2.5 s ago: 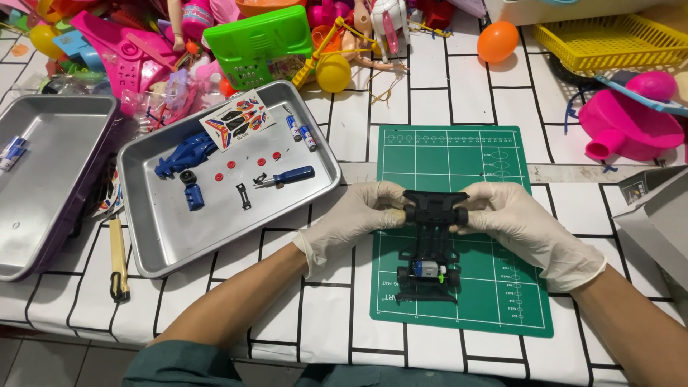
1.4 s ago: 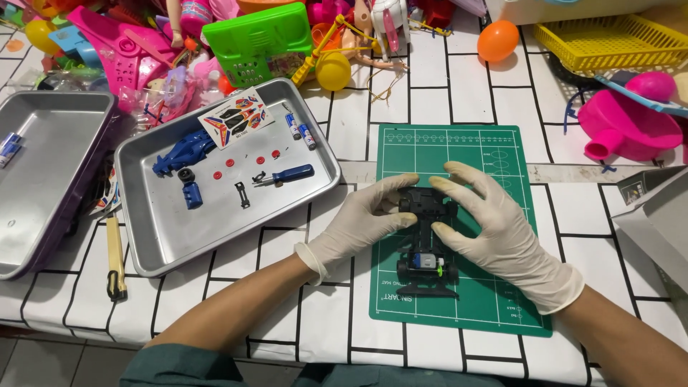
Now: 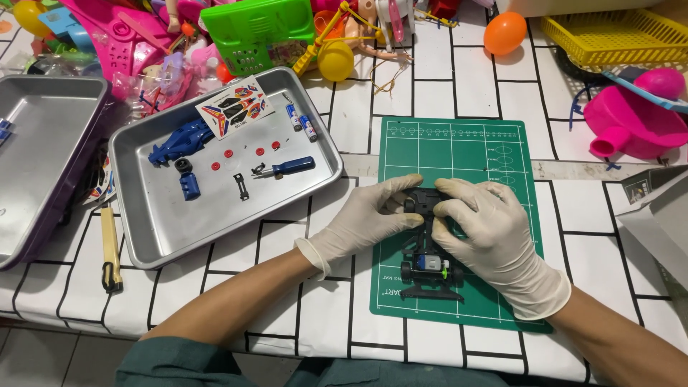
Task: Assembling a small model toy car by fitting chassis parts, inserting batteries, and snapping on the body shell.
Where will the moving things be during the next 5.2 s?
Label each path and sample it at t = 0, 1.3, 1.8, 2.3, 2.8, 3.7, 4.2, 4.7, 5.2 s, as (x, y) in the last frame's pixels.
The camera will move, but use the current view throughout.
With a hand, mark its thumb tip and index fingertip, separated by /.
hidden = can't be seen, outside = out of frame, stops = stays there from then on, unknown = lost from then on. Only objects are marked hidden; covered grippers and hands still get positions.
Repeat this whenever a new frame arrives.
small black toy wheel: (183, 166) (183, 166) (183, 166) hidden hidden (165, 173) stops
left hand: (422, 224)/(418, 179) (418, 217)/(417, 176) (357, 151)/(364, 138) (188, 121)/(188, 113) (189, 172)/(181, 162) (151, 171)/(167, 164) (194, 154)/(184, 122) (200, 153)/(181, 124) (264, 154)/(264, 133)
right hand: (436, 211)/(441, 213) (457, 210)/(447, 197) (473, 200)/(465, 181) (476, 200)/(465, 180) (472, 201)/(462, 185) (470, 203)/(459, 188) stops

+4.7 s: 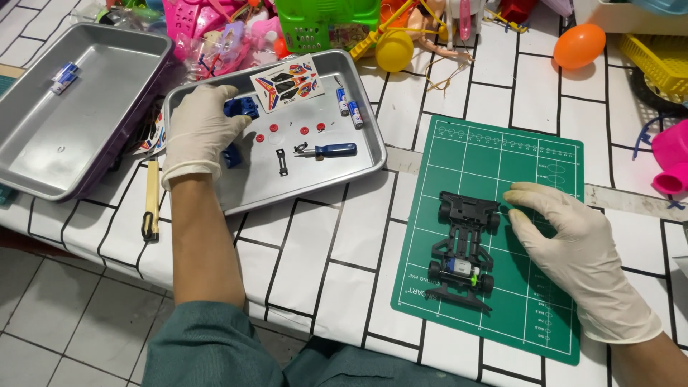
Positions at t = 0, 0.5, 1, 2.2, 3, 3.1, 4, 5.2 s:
blue and white AA battery: (356, 115) (356, 115) (357, 114) (414, 137) (529, 202) (531, 199) (487, 236) (474, 231)
blue and white AA battery: (343, 102) (343, 102) hidden (403, 135) (421, 207) (415, 209) (419, 220) hidden
left hand: (250, 121)/(236, 90) (312, 132)/(314, 110) (371, 133)/(356, 103) (418, 157)/(417, 125) (428, 239)/(446, 191) (419, 239)/(436, 191) (440, 255)/(451, 190) (451, 291)/(465, 244)
right hand: (513, 215)/(506, 195) (513, 215)/(504, 196) (511, 213)/(502, 197) (522, 202)/(521, 187) (519, 209)/(534, 179) (524, 210)/(537, 176) (488, 256)/(477, 236) (485, 252)/(472, 235)

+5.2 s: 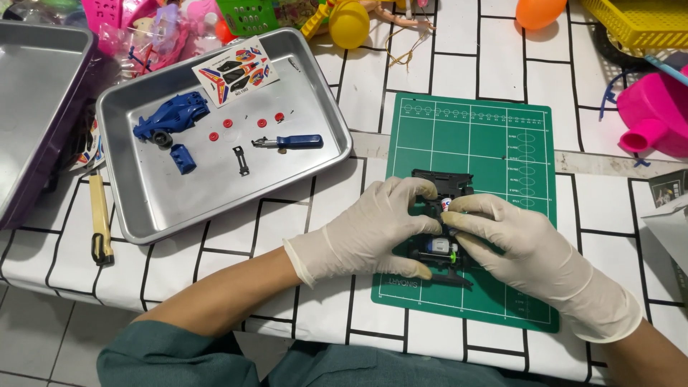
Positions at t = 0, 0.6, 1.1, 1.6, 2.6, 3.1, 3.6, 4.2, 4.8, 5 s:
left hand: (429, 279)/(439, 228) (428, 271)/(442, 230) (427, 273)/(441, 234) (421, 269)/(435, 241) (420, 276)/(432, 246) (417, 278)/(429, 226) (416, 275)/(426, 244) (417, 274)/(422, 244) stops
right hand: (460, 235)/(445, 219) (458, 229)/(447, 214) (453, 234)/(448, 222) (449, 239)/(442, 230) (461, 236)/(448, 239) (453, 236)/(445, 232) (463, 233)/(442, 232) (457, 231)/(440, 225) (472, 229)/(438, 227) (482, 233)/(440, 229)

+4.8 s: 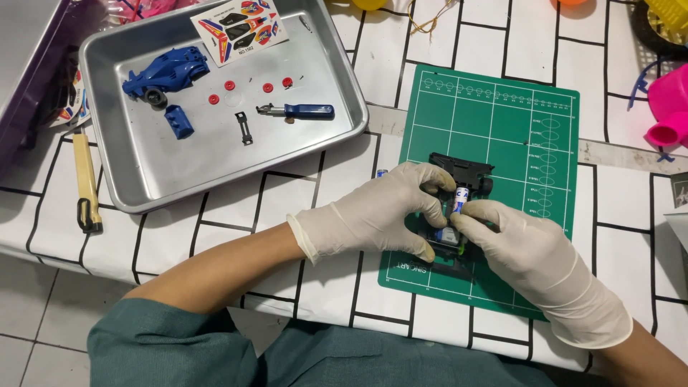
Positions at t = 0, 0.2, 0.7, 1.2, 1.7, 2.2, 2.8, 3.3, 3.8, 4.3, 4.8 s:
blue and white AA battery: (459, 203) (459, 204) (465, 200) (469, 202) (469, 202) (469, 202) (469, 202) (469, 202) (472, 195) (475, 189) (474, 184)
blue and white AA battery: (382, 174) (382, 174) (382, 174) (382, 174) (382, 174) (394, 187) (394, 191) (439, 194) (463, 196) (458, 205) (455, 198)
left hand: (431, 261)/(438, 235) (431, 262)/(438, 235) (443, 241)/(450, 214) (434, 183)/(434, 158) (306, 111)/(305, 91) (390, 204)/(401, 193) (390, 198)/(398, 191) (437, 195)/(448, 182) (461, 191)/(469, 185) (454, 201)/(471, 189) (447, 203)/(468, 185)
right hand: (491, 218)/(457, 214) (500, 222)/(457, 216) (498, 203)/(477, 196) (515, 189)/(478, 164) (523, 183)/(499, 160) (534, 179)/(516, 156) (530, 178)/(515, 156) (499, 194)/(483, 181) (477, 205)/(468, 199) (465, 208)/(463, 202) (461, 201)/(460, 195)

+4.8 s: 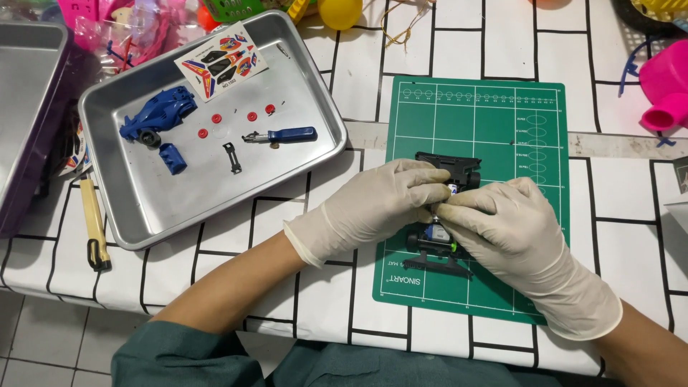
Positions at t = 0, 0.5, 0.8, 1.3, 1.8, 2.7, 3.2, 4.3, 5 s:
black toy car chassis: (442, 216) (441, 213) (441, 212) (444, 211) (447, 210) (429, 205) (438, 200) (452, 227) (450, 226)
blue and white AA battery: (451, 193) (449, 192) (449, 193) (449, 197) (455, 200) (439, 204) (446, 193) (458, 221) (457, 221)
blue and white AA battery: (434, 210) (434, 204) (434, 200) (434, 194) (444, 197) (424, 206) (430, 196) (444, 221) (443, 221)
left hand: (431, 213)/(449, 194) (438, 218)/(448, 195) (435, 209)/(446, 195) (443, 199)/(418, 138) (455, 216)/(437, 152) (445, 221)/(432, 194) (450, 213)/(437, 181) (464, 238)/(448, 214) (460, 237)/(449, 210)
right hand: (441, 212)/(438, 206) (447, 208)/(436, 210) (454, 212)/(436, 211) (472, 212)/(437, 210) (490, 232)/(445, 222) (474, 234)/(464, 210) (468, 215)/(461, 200) (483, 205)/(468, 179) (477, 209)/(466, 187)

